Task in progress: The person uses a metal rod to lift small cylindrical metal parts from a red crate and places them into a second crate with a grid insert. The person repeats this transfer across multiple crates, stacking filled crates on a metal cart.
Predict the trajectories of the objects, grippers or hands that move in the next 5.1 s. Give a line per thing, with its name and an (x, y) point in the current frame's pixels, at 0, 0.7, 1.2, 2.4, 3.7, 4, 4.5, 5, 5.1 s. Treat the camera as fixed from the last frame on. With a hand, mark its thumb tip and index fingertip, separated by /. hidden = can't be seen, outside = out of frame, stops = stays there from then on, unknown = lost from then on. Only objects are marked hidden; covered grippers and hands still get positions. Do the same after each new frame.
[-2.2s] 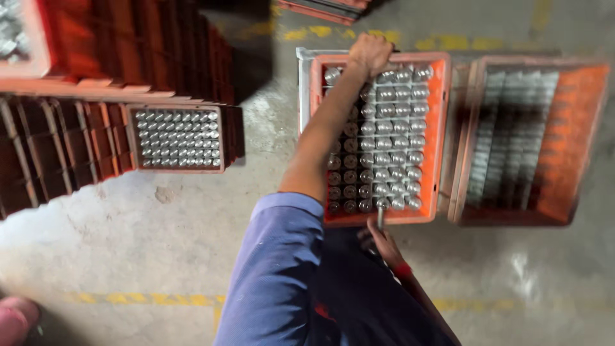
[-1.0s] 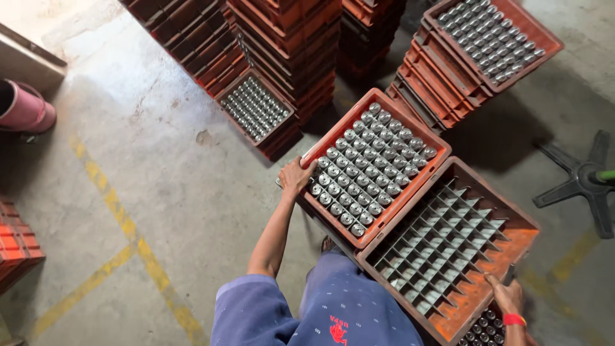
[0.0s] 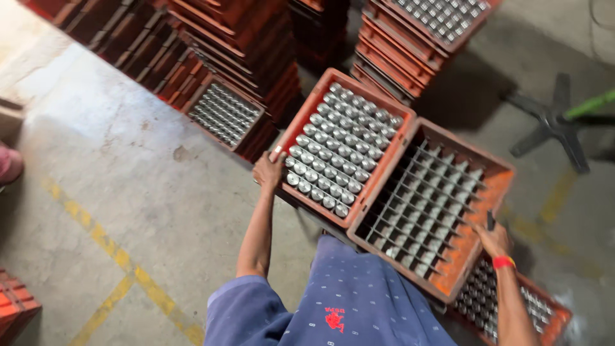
left hand: (288, 148)/(271, 148) (290, 146)/(276, 145) (288, 144)/(276, 143) (288, 144)/(275, 142) (320, 170)/(302, 151) (319, 169)/(301, 154) (318, 173)/(303, 160) (322, 174)/(315, 170) (325, 177)/(318, 177)

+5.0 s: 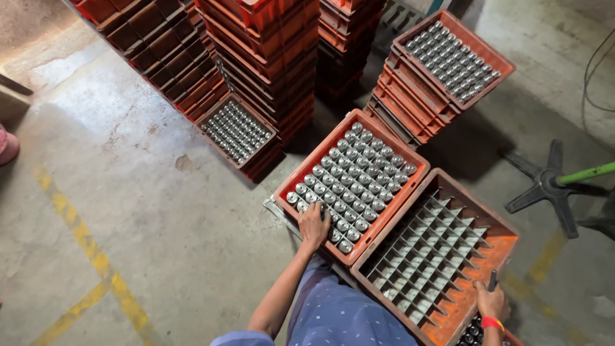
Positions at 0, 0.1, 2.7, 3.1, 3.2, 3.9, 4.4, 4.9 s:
metal rod tool with round head: (493, 281) (493, 281) hidden hidden hidden (481, 273) stops
left hand: (329, 209)/(323, 203) (332, 212)/(325, 211) (346, 230)/(340, 224) (343, 224)/(336, 217) (340, 222)/(333, 215) (333, 210)/(323, 203) stops

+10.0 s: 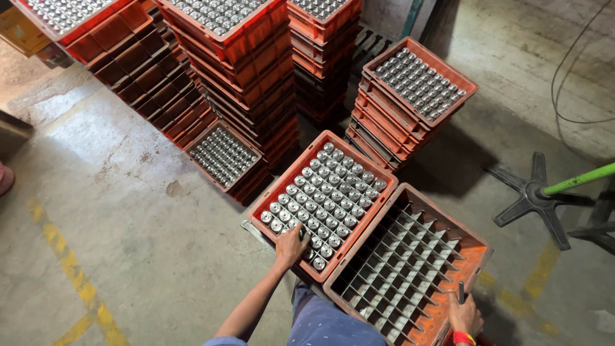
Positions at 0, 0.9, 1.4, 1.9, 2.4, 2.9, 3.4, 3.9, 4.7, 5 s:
left hand: (310, 233)/(302, 226) (310, 232)/(302, 226) (310, 232)/(302, 227) (311, 232)/(302, 227) (310, 232)/(301, 228) (311, 232)/(302, 227) (312, 233)/(302, 226) (312, 233)/(302, 226) (305, 220)/(284, 204) (305, 221)/(284, 203)

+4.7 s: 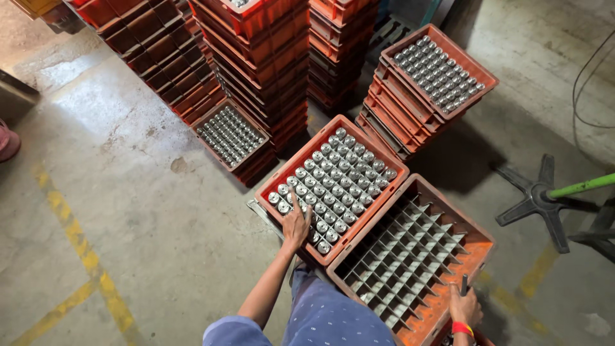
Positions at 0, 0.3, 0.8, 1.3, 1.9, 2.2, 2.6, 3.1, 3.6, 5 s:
metal rod tool with round head: (464, 284) (464, 285) (464, 285) (464, 285) (464, 283) (464, 283) (465, 286) (464, 300) (464, 304) (457, 276)
left hand: (312, 204)/(292, 186) (312, 205)/(292, 186) (312, 204)/(291, 185) (311, 204)/(294, 185) (312, 206)/(302, 190) (312, 208)/(303, 193) (312, 210)/(303, 197) (314, 229)/(305, 214) (330, 252)/(333, 243) (320, 212)/(302, 193)
right hand: (449, 277)/(466, 283) (448, 276)/(464, 283) (449, 278)/(463, 284) (449, 278)/(463, 284) (449, 275)/(464, 280) (448, 275)/(464, 281) (449, 277)/(467, 282) (457, 282)/(470, 289) (473, 288)/(488, 299) (452, 260)/(470, 269)

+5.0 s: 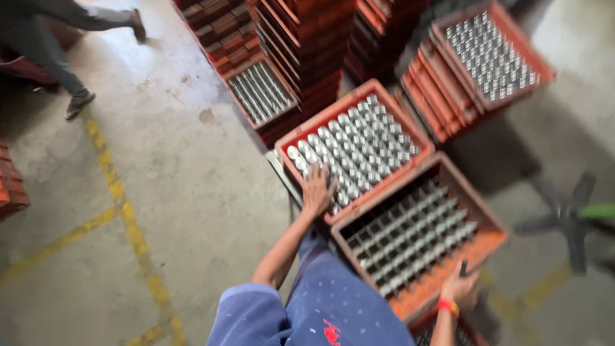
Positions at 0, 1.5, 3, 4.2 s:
metal rod tool with round head: (463, 268) (396, 292) (407, 287) (396, 283)
small metal cylinder: (333, 208) (340, 215) (354, 259) (344, 248)
small metal cylinder: (343, 199) (343, 199) (343, 199) (348, 216)
left hand: (339, 178)/(324, 157) (329, 225)/(337, 215) (346, 271)/(351, 253) (354, 234)/(351, 227)
right hand: (462, 252)/(479, 264) (375, 287)/(382, 274) (384, 280)/(391, 272) (371, 280)/(380, 270)

